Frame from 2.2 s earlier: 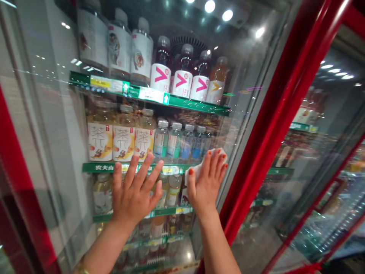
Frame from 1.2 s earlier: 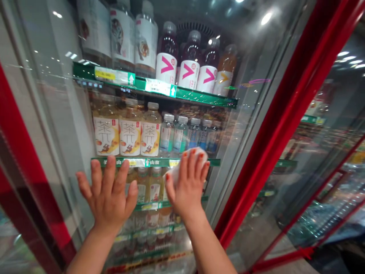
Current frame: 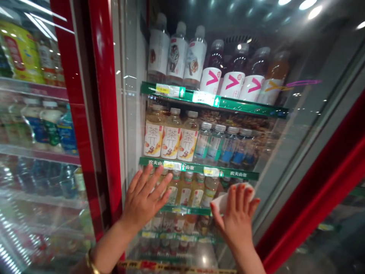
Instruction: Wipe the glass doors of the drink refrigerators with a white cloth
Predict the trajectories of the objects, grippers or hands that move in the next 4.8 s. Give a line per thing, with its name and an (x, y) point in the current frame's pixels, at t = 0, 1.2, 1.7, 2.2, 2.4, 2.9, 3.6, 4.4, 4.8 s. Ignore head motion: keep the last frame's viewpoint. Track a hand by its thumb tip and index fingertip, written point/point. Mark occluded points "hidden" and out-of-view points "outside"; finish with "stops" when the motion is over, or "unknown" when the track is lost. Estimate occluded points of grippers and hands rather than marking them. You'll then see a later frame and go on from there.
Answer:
white cloth: (233, 199) (217, 182) (226, 170) (245, 186) (246, 190) (222, 200) (220, 166) (253, 173) (270, 171)
left hand: (168, 185)/(171, 173) (168, 187)/(169, 174) (167, 187)/(169, 174) (167, 187)/(169, 175) (167, 186)/(170, 175) (166, 189)/(166, 174) (166, 192)/(168, 177) (181, 168)/(174, 146) (171, 166)/(169, 145)
right hand: (211, 195)/(229, 182) (201, 187)/(219, 173) (204, 179)/(220, 163) (232, 184)/(252, 171) (236, 182)/(264, 171) (208, 193)/(230, 185) (203, 167)/(225, 152) (227, 179)/(254, 159) (253, 168)/(284, 153)

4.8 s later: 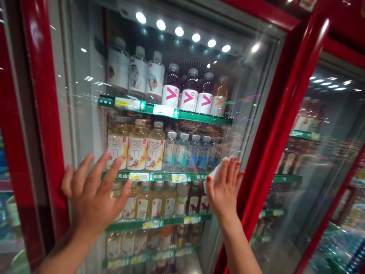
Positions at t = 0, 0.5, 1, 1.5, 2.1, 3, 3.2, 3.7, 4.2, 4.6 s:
white cloth: (220, 173) (217, 169) (205, 141) (189, 129) (110, 120) (172, 155) (181, 191) (204, 199) (214, 196) (207, 204)
left hand: (131, 177)/(122, 158) (129, 174)/(121, 154) (129, 173)/(120, 155) (122, 180)/(113, 160) (111, 188)/(84, 167) (123, 183)/(114, 165) (123, 184)/(116, 166) (121, 186)/(116, 167) (169, 200)/(169, 183) (181, 195)/(188, 179)
right hand: (209, 172)/(227, 157) (202, 171)/(218, 154) (188, 147)/(201, 125) (172, 138)/(180, 111) (103, 145)/(81, 116) (160, 172)/(163, 151) (172, 193)/(176, 176) (189, 199)/(204, 186) (197, 196)/(216, 185) (192, 203)/(210, 192)

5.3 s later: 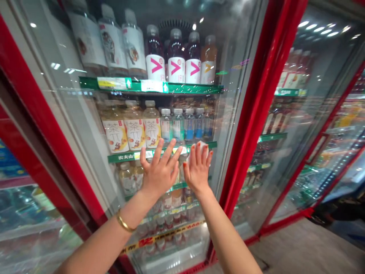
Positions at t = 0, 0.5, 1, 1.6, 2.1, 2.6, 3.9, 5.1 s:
white cloth: (197, 154) (196, 161) (205, 160) (216, 154) (202, 144) (185, 133) (173, 166) (156, 174)
left hand: (177, 161)/(182, 145) (173, 164)/(172, 147) (186, 155)/(194, 139) (177, 160)/(178, 144) (166, 163)/(165, 148) (151, 165)/(142, 150) (138, 187)/(125, 172) (139, 183)/(126, 173)
right hand: (187, 164)/(196, 150) (187, 165)/(197, 152) (196, 162)/(206, 149) (203, 153)/(217, 140) (184, 153)/(194, 137) (169, 148)/(173, 128) (159, 176)/(159, 161) (146, 188)/(138, 171)

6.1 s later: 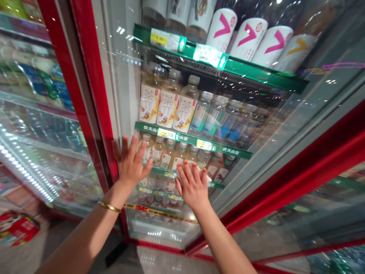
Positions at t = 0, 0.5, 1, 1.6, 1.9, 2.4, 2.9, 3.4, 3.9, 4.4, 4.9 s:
white cloth: (192, 176) (206, 175) (212, 181) (232, 182) (203, 176) (223, 185) (225, 188) (226, 189) (227, 191) (209, 182) (224, 186)
left hand: (151, 158)/(144, 144) (150, 160)/(144, 145) (152, 161)/(146, 147) (176, 159)/(182, 147) (178, 161)/(181, 147) (196, 155)/(205, 139) (195, 155)/(205, 140) (194, 155)/(204, 140) (178, 161)/(186, 149) (164, 161)/(163, 148) (162, 163)/(162, 149)
right hand: (183, 177)/(185, 164) (195, 174)/(200, 164) (202, 175)/(216, 168) (222, 176)/(247, 174) (193, 172)/(204, 162) (213, 177)/(232, 171) (213, 180)/(233, 175) (213, 181)/(232, 176) (217, 183)/(238, 180) (195, 176)/(210, 167) (213, 177)/(233, 173)

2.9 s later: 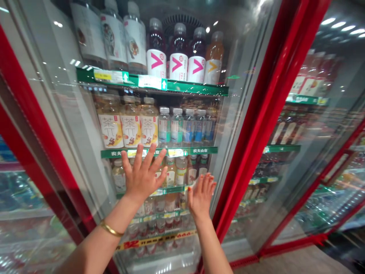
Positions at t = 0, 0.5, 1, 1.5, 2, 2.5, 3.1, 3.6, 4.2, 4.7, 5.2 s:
white cloth: (200, 186) (201, 186) (202, 188) (184, 185) (200, 184) (199, 188) (192, 181) (188, 166) (126, 181) (129, 194) (188, 187)
left hand: (166, 165)/(165, 150) (165, 166)/(164, 150) (152, 176)/(150, 163) (139, 181)/(130, 169) (136, 184)/(129, 170) (138, 183)/(129, 170) (138, 181)/(130, 170) (135, 184)/(127, 171) (138, 213)/(123, 208) (125, 226)/(107, 220) (160, 178)/(154, 165)
right hand: (191, 182)/(202, 172) (191, 183)/(202, 172) (195, 184)/(207, 174) (174, 184)/(181, 172) (190, 180)/(203, 170) (187, 186)/(201, 176) (184, 183)/(192, 170) (177, 172)/(185, 157) (125, 194)/(104, 191) (119, 207)/(102, 203) (184, 188)/(185, 174)

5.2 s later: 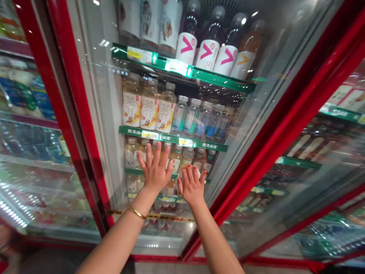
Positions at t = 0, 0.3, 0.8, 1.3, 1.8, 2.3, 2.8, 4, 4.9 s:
white cloth: (193, 177) (210, 164) (207, 174) (166, 161) (175, 163) (195, 192) (176, 209) (187, 220) (192, 219)
left hand: (168, 161)/(166, 148) (165, 175)/(167, 165) (148, 179)/(143, 170) (141, 193)/(124, 185) (136, 200)/(119, 191) (138, 188)/(129, 181) (148, 193)/(145, 191) (156, 208)/(160, 202) (157, 214)/(159, 202)
right hand: (189, 177)/(192, 164) (200, 167)/(218, 157) (198, 172)/(215, 163) (152, 169)/(140, 156) (158, 171)/(150, 159) (182, 195)/(183, 186) (168, 211)/(169, 207) (178, 221)/(179, 217) (183, 218)/(187, 214)

